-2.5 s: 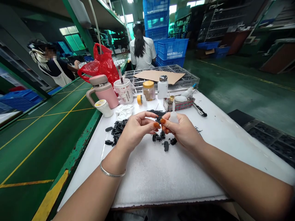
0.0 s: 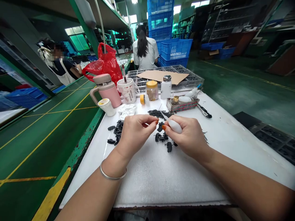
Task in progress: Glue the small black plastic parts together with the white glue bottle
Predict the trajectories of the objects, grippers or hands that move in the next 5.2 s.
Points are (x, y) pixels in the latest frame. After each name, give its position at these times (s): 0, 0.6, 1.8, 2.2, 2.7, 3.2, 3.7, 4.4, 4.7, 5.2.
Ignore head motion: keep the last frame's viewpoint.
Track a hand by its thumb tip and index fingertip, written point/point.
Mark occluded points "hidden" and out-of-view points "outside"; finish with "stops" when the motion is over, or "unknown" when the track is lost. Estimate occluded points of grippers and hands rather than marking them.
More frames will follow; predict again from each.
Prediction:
white glue bottle: (174, 126) (175, 123) (168, 130) (183, 112) (184, 116) (189, 124) (190, 120) (183, 117) (187, 119) (181, 129)
small black plastic part: hidden hidden hidden hidden hidden (148, 126) (151, 128) (158, 121) (163, 125) (163, 124)
left hand: (157, 122)/(160, 121) (154, 123)/(159, 120) (139, 111)/(141, 108) (139, 126)/(139, 123) (138, 122)/(138, 122) (144, 123)/(143, 121) (147, 126)/(148, 127) (161, 123)/(158, 119) (166, 125)/(167, 123) (168, 126)/(165, 126)
right hand: (164, 126)/(166, 131) (163, 125)/(167, 131) (163, 138)/(168, 140) (173, 116)/(177, 120) (181, 123)/(180, 123) (191, 135)/(191, 132) (187, 129)/(190, 129) (171, 122)/(168, 122) (173, 120)/(174, 123) (173, 126)/(175, 125)

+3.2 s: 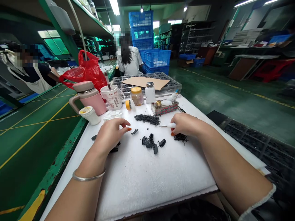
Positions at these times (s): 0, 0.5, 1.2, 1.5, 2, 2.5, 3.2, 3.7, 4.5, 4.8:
white glue bottle: (171, 125) (171, 122) (163, 120) (166, 121) (162, 130) (160, 133) (160, 125) (167, 121) (168, 123) (164, 125)
small black plastic part: (135, 131) (138, 133) (142, 126) (146, 128) (146, 127) (146, 128) (126, 116) (118, 118) (134, 121) (138, 123)
left hand: (130, 128)/(130, 127) (134, 131)/(134, 132) (144, 126)/(143, 124) (148, 129)/(150, 126) (150, 129)/(149, 129) (149, 129)/(146, 129) (129, 117)/(128, 115) (119, 117)/(121, 115) (135, 121)/(135, 121) (140, 122)/(138, 122)
right hand: (174, 135)/(174, 132) (169, 130)/(172, 130) (154, 125)/(151, 126) (154, 123)/(155, 125) (155, 128)/(156, 128) (153, 130)/(154, 129) (160, 130)/(159, 130) (165, 126)/(165, 124) (154, 124)/(153, 126) (155, 126)/(152, 127)

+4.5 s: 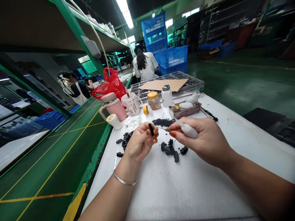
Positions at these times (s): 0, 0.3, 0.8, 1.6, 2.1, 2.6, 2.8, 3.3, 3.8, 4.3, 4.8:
white glue bottle: (189, 130) (184, 133) (183, 128) (179, 129) (177, 129) (177, 130) (178, 129) (177, 128) (177, 129) (178, 127) (176, 126)
small black plastic part: (151, 129) (155, 130) (157, 130) (157, 130) (158, 133) (158, 132) (158, 133) (157, 130) (156, 134) (155, 130) (156, 135)
thin metal tool: (163, 129) (164, 130) (166, 131) (164, 131) (164, 134) stops
left hand: (152, 129)/(152, 128) (157, 130)/(156, 129) (160, 131)/(156, 131) (160, 133)/(156, 131) (161, 136)/(157, 134) (160, 134)/(156, 133) (160, 136)/(156, 134) (159, 133)/(156, 132) (159, 137)/(155, 135) (158, 134)/(154, 132) (159, 139)/(155, 135)
right hand: (172, 132)/(171, 133) (173, 133)/(171, 135) (172, 132)/(174, 137) (168, 133)/(173, 136) (166, 137)/(173, 140) (166, 136)/(170, 137) (166, 137)/(170, 139) (166, 139)/(168, 132) (167, 138)/(171, 140) (166, 138)/(170, 133) (168, 134)/(175, 140)

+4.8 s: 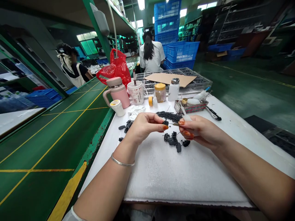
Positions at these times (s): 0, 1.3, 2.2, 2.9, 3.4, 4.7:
white glue bottle: (187, 118) (186, 121) (195, 115) (183, 128) (194, 115) (192, 120)
small black plastic part: (165, 123) (165, 121) (147, 107) (133, 103) (155, 112) (174, 124)
thin metal tool: (174, 124) (172, 123) (180, 118) hidden hidden hidden
left hand: (169, 128)/(164, 124) (168, 124)/(164, 121) (147, 108)/(145, 106) (136, 103)/(135, 101) (156, 113)/(155, 111) (176, 125)/(172, 123)
right hand: (178, 124)/(183, 131) (174, 128)/(177, 130) (183, 121)/(188, 126) (182, 132)/(179, 133) (182, 120)/(181, 120) (179, 124)/(183, 124)

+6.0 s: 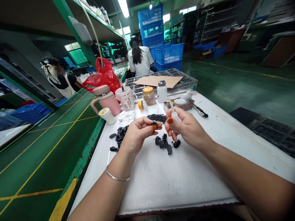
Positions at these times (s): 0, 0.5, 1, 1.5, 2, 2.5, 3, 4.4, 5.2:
white glue bottle: (175, 117) (170, 116) (185, 108) (180, 112) stops
small black plastic part: (154, 124) (148, 122) (148, 122) (151, 126) stops
left hand: (158, 125)/(153, 124) (151, 124)/(148, 121) (151, 125)/(148, 114) (153, 128)/(150, 110) stops
right hand: (166, 118)/(168, 119) (167, 117)/(165, 111) (177, 111)/(179, 109) (172, 116)/(174, 113) stops

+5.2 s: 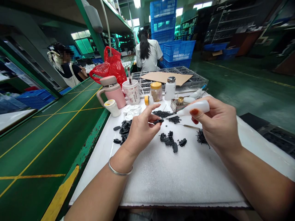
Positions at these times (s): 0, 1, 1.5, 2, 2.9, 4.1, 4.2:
white glue bottle: (195, 108) (194, 111) (190, 117) (207, 109) (191, 121) (193, 124) (193, 124)
small black plastic part: (159, 121) (163, 120) (171, 122) hidden hidden hidden hidden
left hand: (160, 123)/(161, 106) (168, 124)/(151, 97) (170, 123)/(156, 103) (165, 126)/(169, 126) (166, 120)/(165, 117) (171, 121)/(169, 124) (171, 122)/(170, 124)
right hand: (188, 110)/(189, 110) (178, 118)/(182, 110) (175, 118)/(179, 124) (188, 109)/(194, 119) (175, 125)/(180, 131) (174, 129)/(182, 134) (174, 128)/(182, 134)

